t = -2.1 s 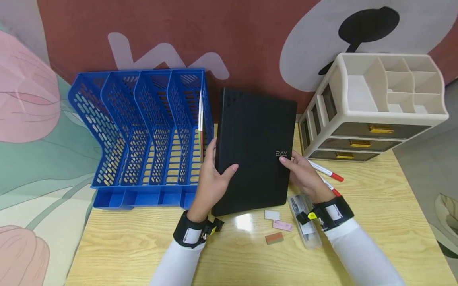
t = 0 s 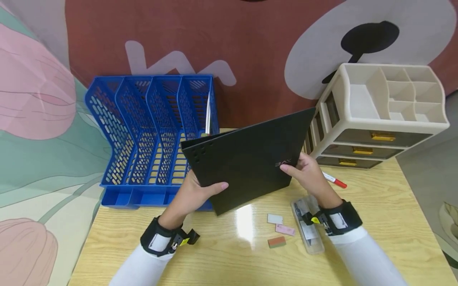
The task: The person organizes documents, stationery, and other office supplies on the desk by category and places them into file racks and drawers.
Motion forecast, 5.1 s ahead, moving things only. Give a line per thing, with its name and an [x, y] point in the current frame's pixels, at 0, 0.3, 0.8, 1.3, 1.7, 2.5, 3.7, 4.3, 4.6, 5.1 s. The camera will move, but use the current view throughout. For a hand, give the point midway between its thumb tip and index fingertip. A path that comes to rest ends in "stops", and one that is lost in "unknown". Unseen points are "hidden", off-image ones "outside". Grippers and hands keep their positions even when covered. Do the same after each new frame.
black folder: [250, 161] [239, 163] [212, 158] [170, 153] [143, 150] [105, 146] [88, 138] [95, 130] [102, 123] [117, 109]
left hand: [227, 172] [217, 174] [192, 168] [155, 163] [136, 170] [103, 168] [81, 166] [96, 156] [108, 150] [124, 138]
right hand: [283, 162] [283, 162] [291, 161] [299, 161] [301, 167] [308, 169] [316, 176] [315, 177] [314, 178] [315, 184]

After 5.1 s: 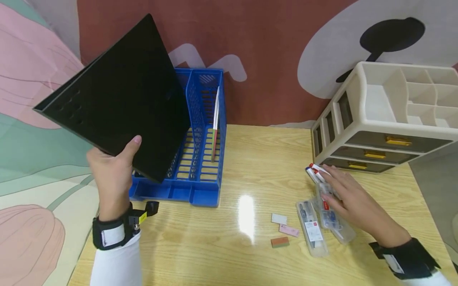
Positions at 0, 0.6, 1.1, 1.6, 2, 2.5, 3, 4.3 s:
black folder: [125, 102] [135, 95] [141, 97] [156, 110] [164, 116] [172, 120] stops
left hand: [132, 131] [145, 122] [152, 126] [165, 138] [174, 144] [183, 149] [185, 147] [167, 158]
right hand: [323, 186] [327, 189] [331, 191] [336, 192] [338, 192] [342, 194] [344, 195] [347, 195]

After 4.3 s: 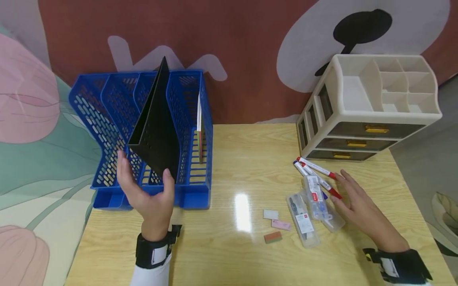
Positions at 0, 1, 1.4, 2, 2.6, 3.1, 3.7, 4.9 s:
clear compass case with white label: [303, 219] [303, 219] [303, 219] [303, 219] [301, 218] [293, 207] [280, 195] [251, 171]
clear case with red label: [316, 197] [316, 197] [316, 197] [314, 196] [309, 195] [301, 190] [290, 182] [272, 169]
pink eraser: [281, 225] [281, 225] [281, 225] hidden hidden hidden hidden [260, 196]
red-capped white marker: [318, 168] [318, 168] [318, 168] [318, 168] [310, 163] stops
blue-capped white marker: [307, 174] [307, 174] [307, 174] [307, 174] [302, 173] [294, 174] [285, 166] [268, 154]
left hand: [150, 164] [249, 200] [280, 226] [295, 240] [294, 231] [288, 221] [277, 210] [253, 187]
right hand: [333, 186] [326, 189] [324, 190] [317, 189] [307, 186] [300, 184] [289, 176] [271, 161]

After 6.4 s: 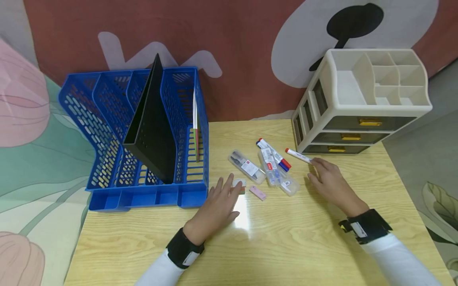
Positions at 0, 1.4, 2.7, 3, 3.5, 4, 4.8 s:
red-capped white marker: [306, 158] [287, 158] stops
translucent drawer with gold handle: [369, 123] [369, 123] [369, 123] [368, 122] [369, 123] [370, 128] [377, 139]
left hand: [242, 198] [237, 209] [243, 218] [245, 216] [250, 216] [249, 215] [246, 210]
right hand: [312, 168] [297, 165] [381, 129] [381, 124] [380, 123] [386, 133] [396, 155]

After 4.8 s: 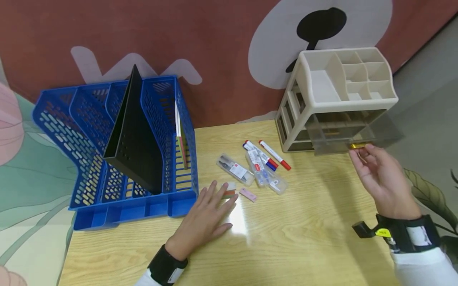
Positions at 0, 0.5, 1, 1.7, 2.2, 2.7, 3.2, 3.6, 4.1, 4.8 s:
left hand: [237, 212] [235, 209] [233, 205] [231, 194] [232, 192] [231, 184] [227, 176] [225, 168] [223, 164] [223, 161]
right hand: [370, 146] [376, 158] [374, 162] [338, 176] [312, 173] [276, 171] [251, 172] [241, 172] stops

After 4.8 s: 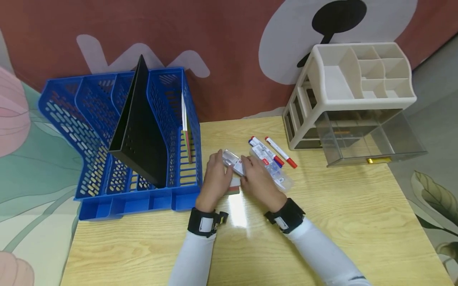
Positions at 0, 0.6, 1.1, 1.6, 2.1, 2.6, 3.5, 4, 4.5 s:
clear compass case with white label: [237, 164] [236, 163] [237, 163] [242, 165] [259, 169] [288, 157] [342, 126] [354, 126] [364, 130]
left hand: [228, 157] [229, 153] [230, 153] [234, 155] [242, 162] [237, 164] [237, 178] unknown
right hand: [244, 167] [243, 168] [244, 170] [249, 170] [272, 173] [302, 164] [356, 137] [367, 133] [375, 140]

